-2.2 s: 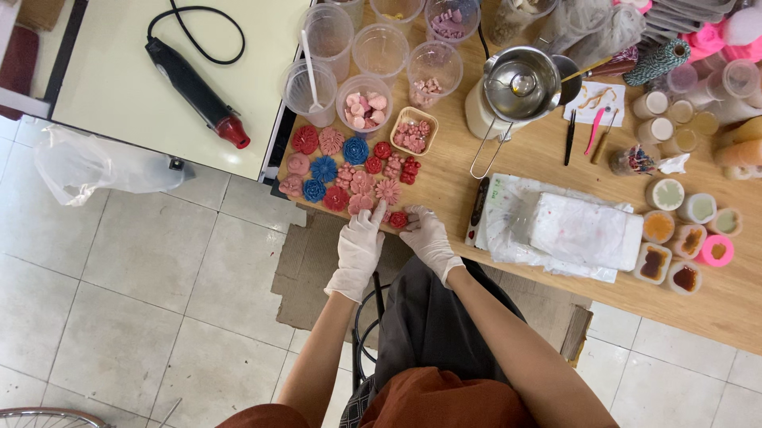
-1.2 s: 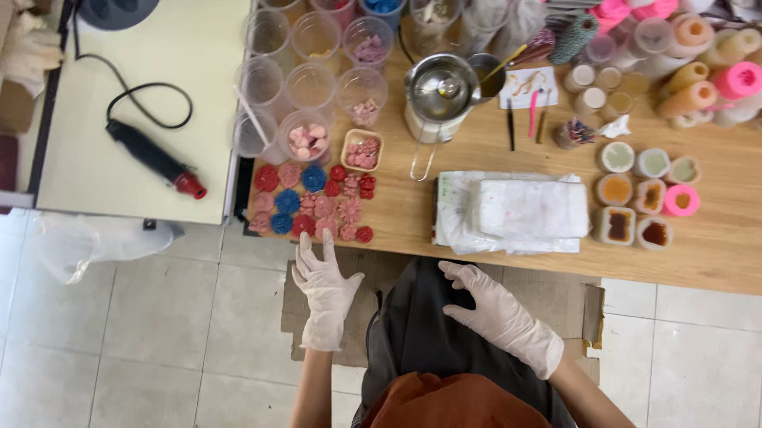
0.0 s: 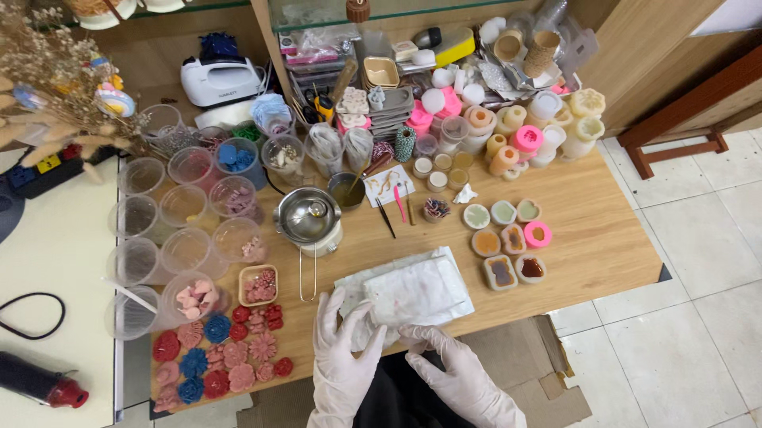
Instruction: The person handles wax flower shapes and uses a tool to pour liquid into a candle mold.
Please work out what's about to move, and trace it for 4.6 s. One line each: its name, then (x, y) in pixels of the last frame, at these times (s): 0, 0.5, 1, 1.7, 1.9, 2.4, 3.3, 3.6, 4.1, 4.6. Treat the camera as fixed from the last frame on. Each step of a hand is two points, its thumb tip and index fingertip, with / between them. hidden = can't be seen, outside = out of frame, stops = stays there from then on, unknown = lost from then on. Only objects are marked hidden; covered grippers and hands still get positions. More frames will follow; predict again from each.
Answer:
round white silicone mold with pale green wax: (476, 216) (476, 216) (476, 216) (476, 216) (465, 227) (489, 194) (465, 248) (441, 252) (435, 262) (433, 270)
left hand: (384, 332)/(369, 305) (366, 319)/(350, 296) (380, 298)/(367, 271) (434, 289)/(417, 270) (439, 286)/(423, 267) (453, 270)/(422, 248) (472, 275)/(454, 253) (458, 279)/(431, 257) (444, 284)/(429, 266) (430, 295)/(420, 286)
right hand: (410, 359)/(406, 330) (389, 333)/(381, 304) (462, 287)/(472, 281) (452, 266)/(461, 252) (452, 249)/(462, 222) (464, 226)/(479, 193) (472, 264)/(462, 252) (458, 267)/(453, 256) (443, 274)/(445, 280) (420, 223)/(424, 227)

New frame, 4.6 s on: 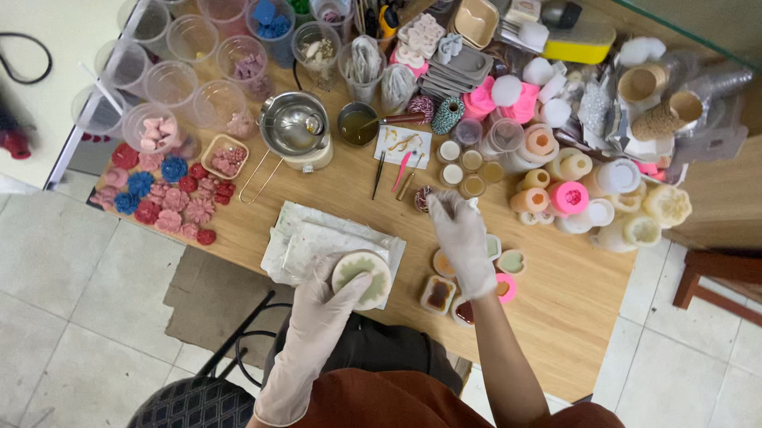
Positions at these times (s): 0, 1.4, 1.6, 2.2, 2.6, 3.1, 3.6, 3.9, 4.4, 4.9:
round white silicone mold with pale green wax: (361, 279) (211, 117) (212, 116) (242, 121) (245, 120) (246, 114) (242, 116) (242, 113) (247, 109) (249, 108)
thin pink craft tool: (401, 169) (309, 148) (311, 144) (321, 150) (321, 149) (327, 141) (325, 150) (329, 143) stops
left hand: (371, 281)/(372, 264) (283, 165)/(288, 137) (285, 162)/(289, 135) (300, 162)/(296, 135) (302, 161)/(298, 135) (301, 152)/(298, 128) (300, 154)/(297, 127) (300, 150)/(299, 124) (301, 146)/(299, 118) (300, 141)/(297, 113)
right hand: (430, 201)/(435, 206) (298, 150)/(296, 137) (303, 151)/(300, 136) (317, 151)/(316, 146) (318, 149)/(316, 144) (326, 146)/(322, 134) (324, 156)/(324, 147) (329, 151)/(325, 138) (329, 143)/(325, 130) (329, 145)/(325, 131)

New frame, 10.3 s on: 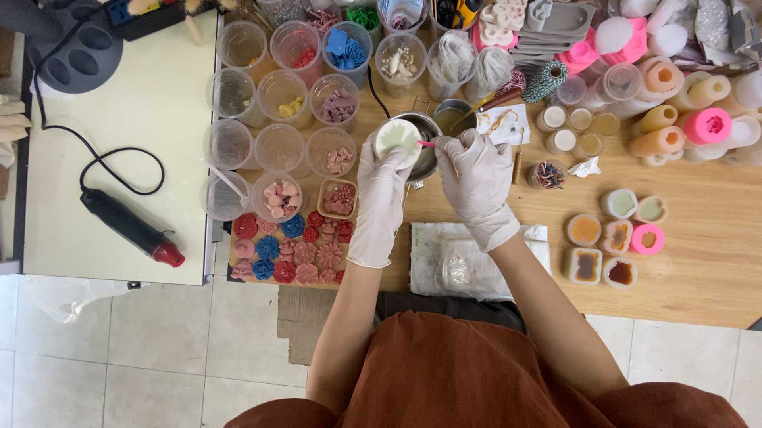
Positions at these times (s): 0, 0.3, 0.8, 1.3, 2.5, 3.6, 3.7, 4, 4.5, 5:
round white silicone mold with pale green wax: (396, 143) (395, 141) (396, 141) (396, 142) (395, 143) (385, 151) (385, 153) (385, 155) (390, 159) (392, 158)
thin pink craft tool: (429, 144) (425, 149) (426, 147) (428, 144) (422, 151) (413, 155) (419, 150) (418, 149) (407, 157) (420, 144)
left hand: (402, 150)/(388, 129) (399, 149)/(386, 128) (400, 148)/(386, 126) (391, 138)/(388, 128) (384, 140)/(380, 129) (377, 146)/(368, 141) (377, 147)/(368, 144) (378, 149)/(369, 147) (384, 152)/(375, 149) (386, 153)/(375, 150)
right hand: (437, 150)/(438, 146) (434, 154)/(435, 150) (436, 152)/(437, 147) (439, 150)/(440, 147) (431, 159)/(433, 157) (414, 162)/(419, 160) (420, 157)/(423, 153) (421, 157)/(423, 153) (412, 162)/(417, 158) (421, 148)/(428, 146)

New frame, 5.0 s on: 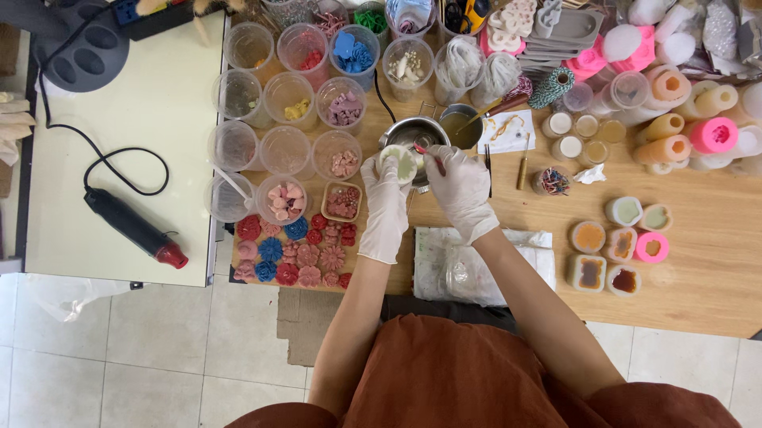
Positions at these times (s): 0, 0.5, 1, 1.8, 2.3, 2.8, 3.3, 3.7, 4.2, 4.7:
thin pink craft tool: (425, 151) (430, 150) (415, 177) (418, 175) (418, 173) (423, 161) (427, 156) (435, 162) (425, 159) (427, 163)
left hand: (391, 158)/(380, 155) (389, 158)/(382, 154) (385, 156)/(377, 151) (389, 155)/(378, 151) (386, 156)/(376, 151) (389, 160)/(381, 155) (394, 160)/(389, 152) (393, 156)/(393, 149) (415, 170)/(400, 142) (414, 174)/(394, 148)
right hand: (426, 154)/(433, 153) (429, 157)/(432, 152) (419, 181)/(426, 180) (421, 179)/(428, 180) (423, 178)/(431, 182) (428, 164)/(434, 166) (433, 160)/(437, 161) (438, 168)/(441, 165) stops

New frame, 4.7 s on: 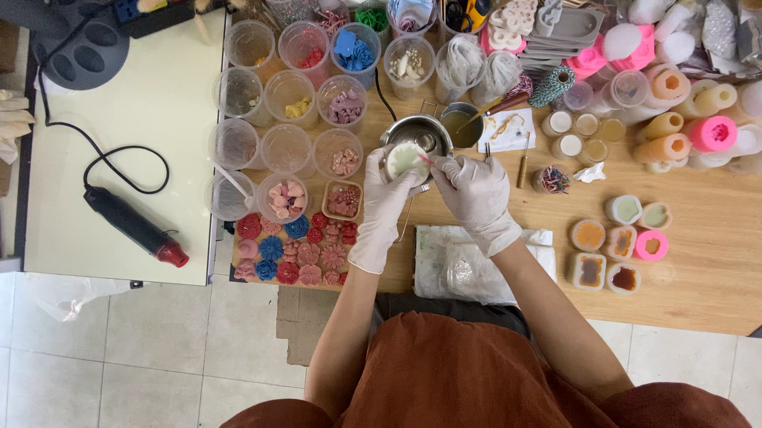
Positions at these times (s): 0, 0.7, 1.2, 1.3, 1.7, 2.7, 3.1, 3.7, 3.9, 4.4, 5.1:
left hand: (414, 172)/(394, 147) (409, 168)/(396, 138) (412, 170)/(400, 139) (412, 170)/(398, 137) (410, 168)/(397, 140) (401, 166)/(385, 141) (405, 157)/(392, 135) (406, 156)/(391, 132) (407, 158)/(391, 130) stops

